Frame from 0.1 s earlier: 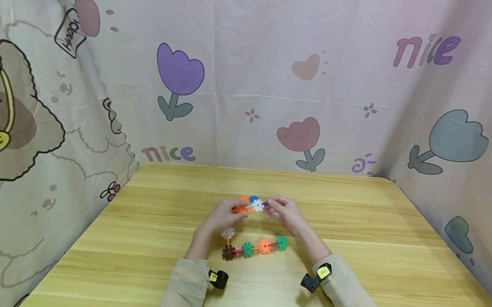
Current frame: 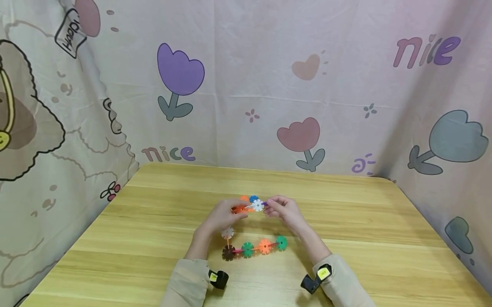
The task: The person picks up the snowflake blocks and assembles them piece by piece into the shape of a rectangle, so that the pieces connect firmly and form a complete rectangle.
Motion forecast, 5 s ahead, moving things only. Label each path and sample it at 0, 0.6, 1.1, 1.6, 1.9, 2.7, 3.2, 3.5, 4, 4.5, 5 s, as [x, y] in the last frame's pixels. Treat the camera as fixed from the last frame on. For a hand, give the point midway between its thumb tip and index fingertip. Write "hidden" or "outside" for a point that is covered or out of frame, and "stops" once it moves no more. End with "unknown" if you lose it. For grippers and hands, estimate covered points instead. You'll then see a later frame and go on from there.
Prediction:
multicolored snowflake block assembly: [247, 234] [244, 236] [246, 238] [246, 238] [245, 238] [243, 239] [238, 238] [234, 237] stops
purple snowflake block: [266, 204] [266, 208] [267, 209] [264, 210] [262, 210] [257, 211] [251, 208] [245, 206] stops
left hand: [244, 211] [245, 213] [247, 215] [246, 213] [249, 213] [248, 214] [242, 213] [235, 211] stops
right hand: [262, 204] [261, 209] [262, 210] [260, 210] [258, 211] [253, 211] [260, 204] [260, 199] [251, 197] [248, 201] [254, 203]

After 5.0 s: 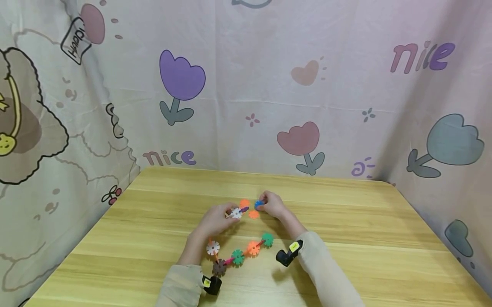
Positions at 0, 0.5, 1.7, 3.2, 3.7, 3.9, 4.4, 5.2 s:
multicolored snowflake block assembly: [234, 239] [235, 240] [236, 241] [238, 242] [240, 243] [242, 244] [242, 249] [244, 249]
purple snowflake block: [244, 210] [245, 210] [247, 211] [248, 212] [248, 212] [246, 214] [242, 216] [234, 219]
blue snowflake block: [259, 205] [264, 209] [256, 205] [255, 207] [255, 208] [253, 208] [247, 209] [237, 210]

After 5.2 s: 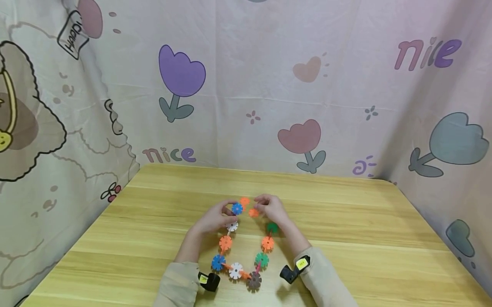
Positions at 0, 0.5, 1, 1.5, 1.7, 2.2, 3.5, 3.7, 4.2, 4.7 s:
orange snowflake block: [254, 213] [253, 212] [252, 211] [250, 210] [250, 209] [249, 210] [247, 209] stops
right hand: [249, 205] [247, 214] [246, 211] [246, 210] [246, 210] [245, 212] stops

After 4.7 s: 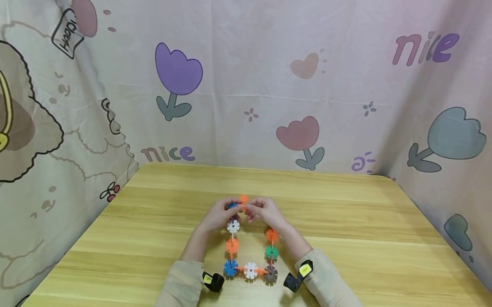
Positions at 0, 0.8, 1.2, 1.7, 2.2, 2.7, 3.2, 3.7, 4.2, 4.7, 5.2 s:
orange snowflake block: [244, 199] [244, 199] [244, 199] [243, 199] [251, 200] [256, 202] [250, 205] [248, 207] stops
right hand: [240, 209] [249, 195] [242, 195] [237, 199] [247, 202] [250, 205] [245, 205] [243, 206] stops

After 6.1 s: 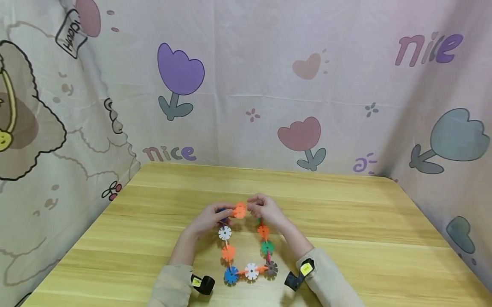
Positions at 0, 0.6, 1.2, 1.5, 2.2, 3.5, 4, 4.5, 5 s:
orange snowflake block: hidden [241, 207] [242, 204] [247, 205] [256, 204] [251, 208] stops

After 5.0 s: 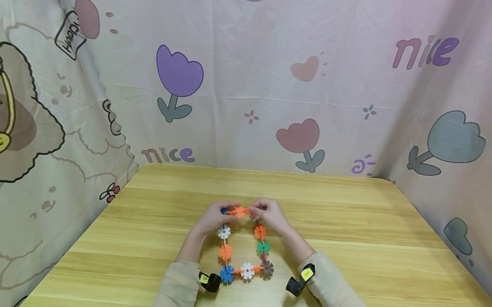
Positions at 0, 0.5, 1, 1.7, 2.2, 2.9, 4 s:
right hand: [244, 212] [251, 206] [251, 215] [254, 210] stops

